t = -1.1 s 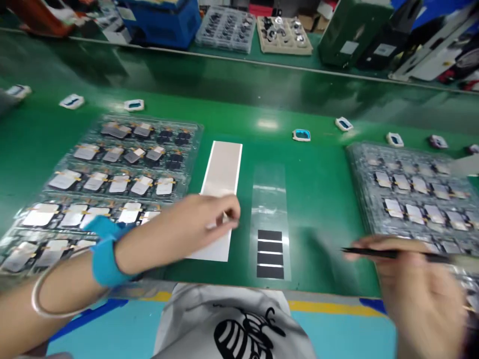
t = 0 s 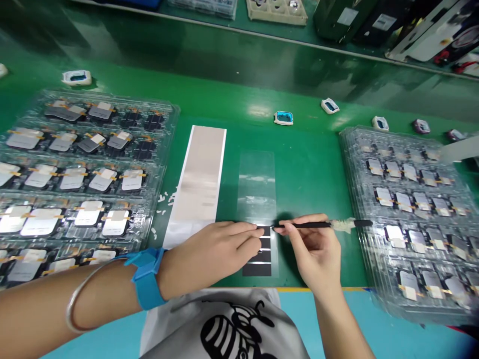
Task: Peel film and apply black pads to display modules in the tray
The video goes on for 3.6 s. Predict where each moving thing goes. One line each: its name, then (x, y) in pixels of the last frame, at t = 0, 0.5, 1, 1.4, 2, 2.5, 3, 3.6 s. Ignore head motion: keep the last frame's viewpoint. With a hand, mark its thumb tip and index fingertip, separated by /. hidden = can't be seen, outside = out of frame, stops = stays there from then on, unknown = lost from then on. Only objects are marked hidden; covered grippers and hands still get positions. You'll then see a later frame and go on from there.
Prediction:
black tweezers with taped handle: (323, 224) (356, 264) (346, 282) (342, 279) (338, 277) (335, 278) (334, 288) (334, 288)
small display module: (253, 246) (249, 237) (247, 231) stops
left hand: (252, 247)/(253, 248) (255, 238)/(259, 237) (250, 241)/(265, 204) (248, 239)/(263, 202) stops
right hand: (288, 226)/(294, 224) (297, 248)/(319, 251) (273, 249)/(298, 256) (273, 248)/(296, 254) (274, 245)/(295, 249) (270, 244)/(293, 251) (269, 249)/(294, 258) (267, 250)/(285, 257)

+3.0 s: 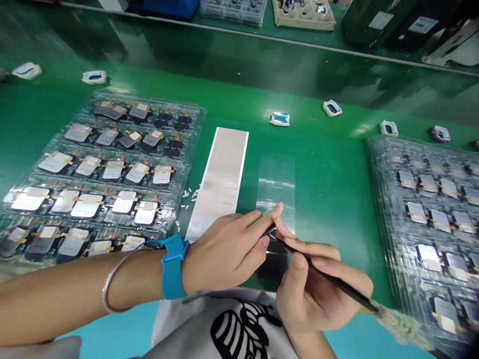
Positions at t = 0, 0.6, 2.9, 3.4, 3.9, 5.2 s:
black tweezers with taped handle: (367, 302) (366, 303) hidden hidden hidden (347, 243)
small display module: (153, 139) (153, 139) (153, 138) (158, 133) (190, 152) (268, 246)
left hand: (268, 236)/(283, 207) (268, 239)/(284, 207) (168, 140)/(142, 140) (162, 142)/(149, 137) (200, 162)/(194, 160) (265, 249)/(271, 249)

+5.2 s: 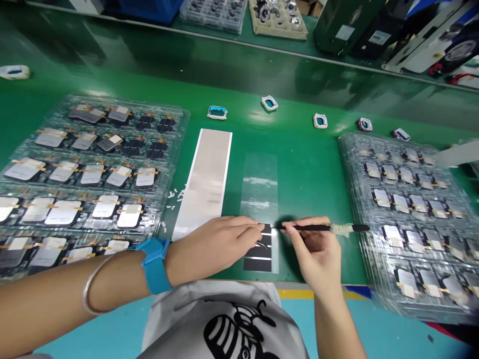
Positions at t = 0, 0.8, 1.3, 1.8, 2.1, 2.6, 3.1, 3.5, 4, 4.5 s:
black tweezers with taped handle: (323, 228) (321, 229) (336, 239) (334, 253) (329, 261) (326, 259) (325, 260) (321, 258) (325, 260) (319, 262)
small display module: (256, 240) (255, 239) (252, 225) (246, 214) stops
left hand: (251, 242)/(257, 241) (249, 238)/(256, 240) (252, 229)/(255, 229) (249, 221)/(267, 204) (246, 221)/(263, 191) (244, 220)/(263, 189) (244, 218)/(261, 190) stops
right hand: (289, 228)/(296, 225) (286, 227)/(294, 225) (304, 229)/(316, 230) (276, 229)/(298, 233) (270, 229)/(291, 236) (268, 228)/(291, 235) (268, 229)/(290, 233) (263, 229)/(285, 236) (266, 231)/(289, 236) (261, 232)/(282, 237)

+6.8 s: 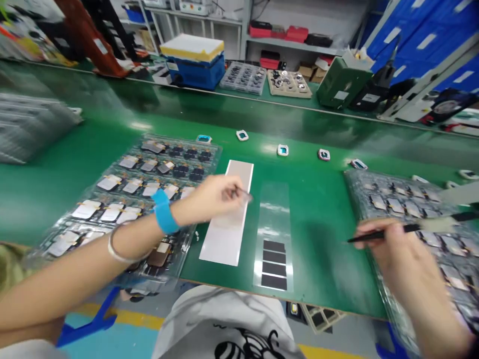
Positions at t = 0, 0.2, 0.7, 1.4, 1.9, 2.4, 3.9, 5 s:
black tweezers with taped handle: (415, 227) (338, 241) (328, 249) (351, 255) (340, 254) (332, 260) (325, 263) (321, 263)
small display module: (241, 193) (271, 266) (271, 268) (268, 257) (263, 236) (261, 232) stops
left hand: (240, 199)/(239, 197) (271, 266)/(273, 268) (268, 263)/(274, 268) (267, 260)/(272, 261) (271, 241)/(272, 240) (267, 233)/(277, 227) (263, 234)/(275, 213) (263, 235)/(276, 216)
right hand: (374, 232)/(350, 238) (313, 244)/(313, 243) (301, 249)/(306, 247) (320, 250)/(329, 250) (301, 245)/(313, 244) (286, 242)/(298, 242) (281, 242)/(293, 244) (281, 243)/(292, 245)

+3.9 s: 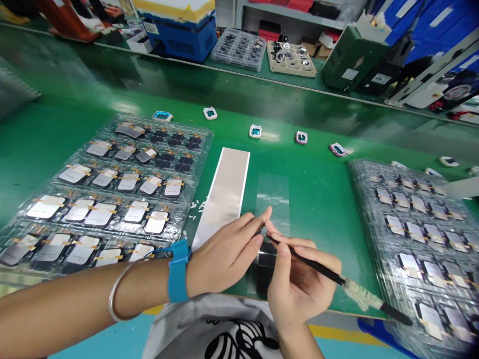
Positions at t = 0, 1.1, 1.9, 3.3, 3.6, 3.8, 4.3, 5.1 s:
black tweezers with taped handle: (337, 278) (332, 276) (345, 277) hidden (435, 161) (432, 207) (332, 249) (358, 259)
small display module: (135, 131) (135, 131) (135, 131) (133, 133) (147, 126) (236, 207) (269, 272) (267, 249)
left hand: (261, 236)/(274, 210) (260, 237)/(275, 214) (260, 236)/(273, 226) (139, 130)/(129, 125) (159, 131)/(158, 126) (241, 214)/(242, 213) (268, 272)/(267, 272) (266, 250)/(263, 253)
right hand: (282, 247)/(298, 252) (281, 248)/(296, 253) (297, 247)/(303, 247) unknown

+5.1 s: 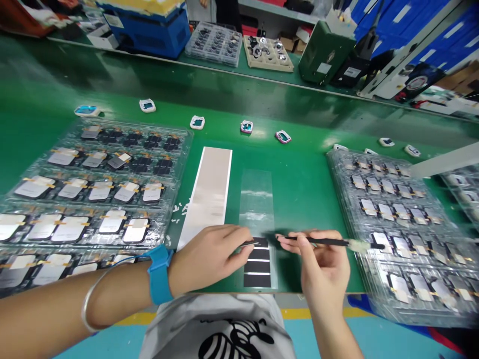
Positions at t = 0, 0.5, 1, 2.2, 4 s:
black tweezers with taped handle: (333, 242) (330, 278) (317, 277) (313, 276) (362, 158)
small display module: (251, 243) (244, 239) (241, 236) (242, 231) hidden
left hand: (251, 245)/(249, 248) (247, 239)/(264, 221) (244, 243)/(260, 205) (243, 237)/(257, 208) (109, 136)/(101, 129)
right hand: (299, 236)/(310, 236) (273, 253)/(290, 257) (263, 248)/(279, 254) (260, 247)/(276, 252) (354, 146)/(366, 157)

